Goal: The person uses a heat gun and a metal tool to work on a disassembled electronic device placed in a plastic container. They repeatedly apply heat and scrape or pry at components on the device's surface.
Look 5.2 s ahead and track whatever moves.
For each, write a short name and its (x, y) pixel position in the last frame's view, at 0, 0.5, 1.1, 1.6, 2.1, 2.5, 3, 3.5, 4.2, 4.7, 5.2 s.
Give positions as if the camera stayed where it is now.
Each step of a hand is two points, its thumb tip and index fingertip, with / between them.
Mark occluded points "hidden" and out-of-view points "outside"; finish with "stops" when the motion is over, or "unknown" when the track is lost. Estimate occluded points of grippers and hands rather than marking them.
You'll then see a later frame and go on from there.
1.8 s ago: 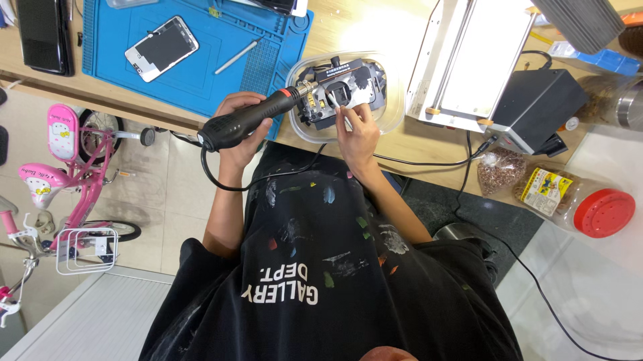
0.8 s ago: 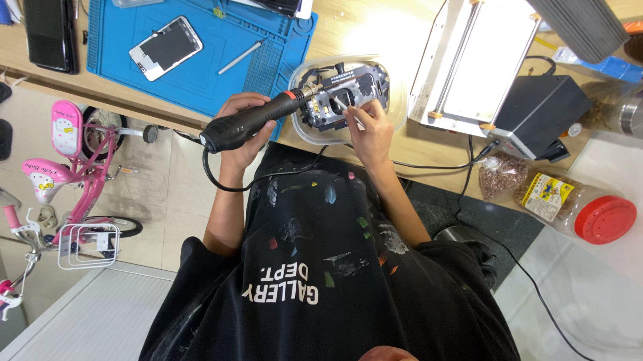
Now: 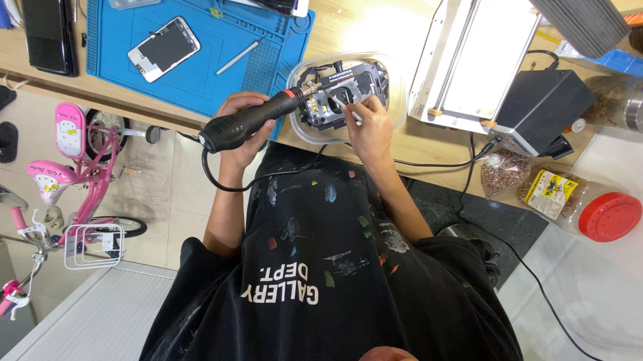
thin metal scraping tool: (350, 111) (346, 108) (343, 104) stops

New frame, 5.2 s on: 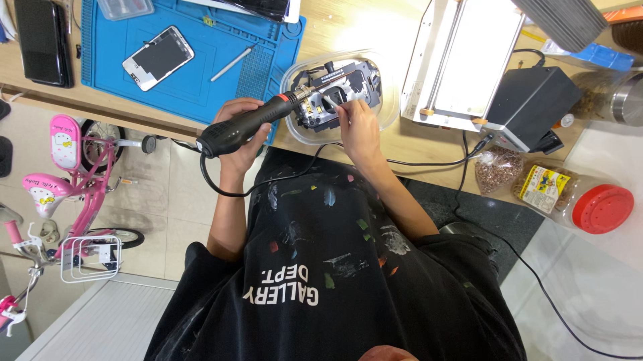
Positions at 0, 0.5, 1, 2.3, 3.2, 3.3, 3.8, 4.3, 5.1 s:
thin metal scraping tool: (335, 105) (332, 101) (334, 104) (330, 104) (355, 89) (361, 85) (345, 104) (341, 100) (345, 108)
right hand: (338, 108)/(342, 110) (334, 103)/(342, 105) (337, 103)/(342, 109) (332, 107)/(338, 110) (358, 92)/(361, 96) (367, 90)/(370, 94) (345, 102)/(352, 106) (344, 103)/(350, 106) (347, 112)/(354, 115)

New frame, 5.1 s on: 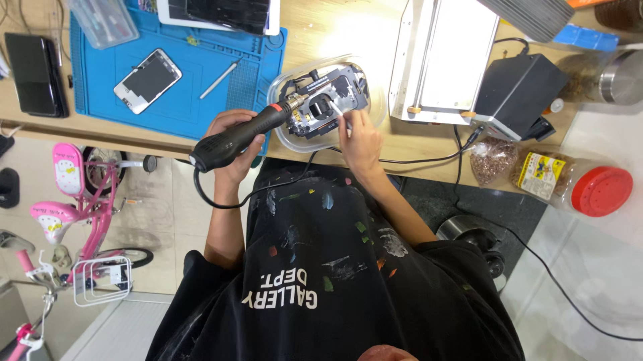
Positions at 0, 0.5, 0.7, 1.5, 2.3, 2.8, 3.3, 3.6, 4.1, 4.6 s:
black heat gun: (241, 136) (231, 141) (229, 142) (259, 138) (251, 136) (250, 133) stops
thin metal scraping tool: (338, 112) (325, 117) (338, 112) (339, 111) (346, 106) (350, 99) (345, 94) (341, 98) (333, 108) (334, 110)
left hand: (266, 134)/(249, 118) (256, 140)/(234, 125) (254, 140)/(233, 125) (282, 139)/(267, 122) (275, 136)/(260, 120) (274, 133)/(259, 118) stops
right hand: (339, 116)/(346, 119) (325, 121)/(331, 121) (337, 117)/(342, 118) (341, 114)/(348, 119) (345, 109)/(349, 111) (351, 100)/(355, 100) (350, 98)/(351, 94) (343, 101)/(348, 102) (335, 113)/(340, 114) (336, 120)/(339, 117)

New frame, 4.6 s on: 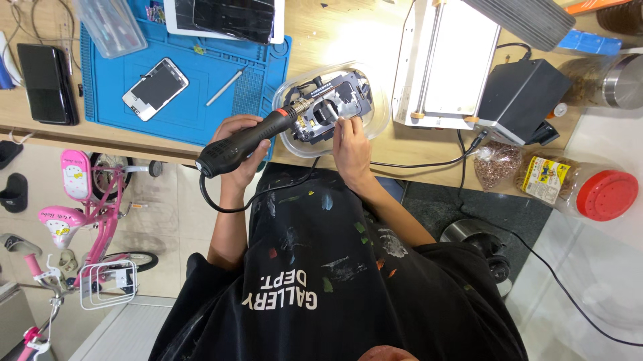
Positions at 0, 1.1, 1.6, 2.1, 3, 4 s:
black heat gun: (247, 140) (249, 142) (248, 140) (252, 140) (258, 128) (277, 97)
thin metal scraping tool: (335, 114) (337, 116) (347, 121) (344, 118) (342, 116) (345, 111)
left hand: (271, 139)/(255, 124) (272, 142)/(257, 126) (271, 140)/(256, 124) (276, 141)/(261, 124) (281, 132)/(268, 113) (294, 106)/(287, 82)
right hand: (336, 125)/(340, 121) (337, 123)/(340, 120) (348, 128)/(352, 126) (344, 123)/(348, 122) stops

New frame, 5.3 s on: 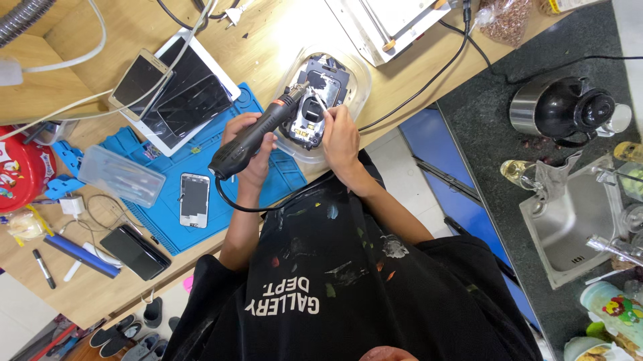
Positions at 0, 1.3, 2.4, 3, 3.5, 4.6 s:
black heat gun: (254, 134) (258, 130) (257, 130) (259, 135) (267, 138) (262, 144)
thin metal scraping tool: (321, 104) (322, 97) (351, 80) (343, 74) (346, 77) (343, 68)
right hand: (326, 113)/(330, 113) (324, 105)/(328, 106) (359, 87)/(362, 83) (354, 78)/(354, 72) (353, 79)/(354, 74) (351, 68)/(352, 62)

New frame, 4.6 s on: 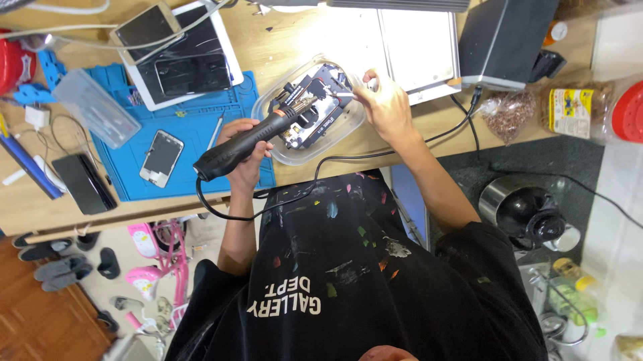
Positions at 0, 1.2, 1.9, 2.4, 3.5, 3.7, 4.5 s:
black heat gun: (246, 141) (224, 171) (260, 152) (268, 144) (269, 139) (268, 139) (268, 134)
thin metal scraping tool: (346, 95) (320, 129) (351, 107) (357, 115) (350, 113) (356, 110) (349, 114)
left hand: (264, 140)/(248, 126) (244, 164)/(223, 153) (284, 146)/(264, 133) (293, 139)/(274, 124) (296, 139)/(277, 122) (294, 139)/(276, 121) (295, 133)/(276, 116)
right hand: (353, 98)/(356, 93) (333, 128)/(333, 123) (359, 111)/(359, 106) (358, 119)/(361, 117) (353, 118)/(355, 115) (359, 115)/(360, 111) (349, 120)/(352, 120)

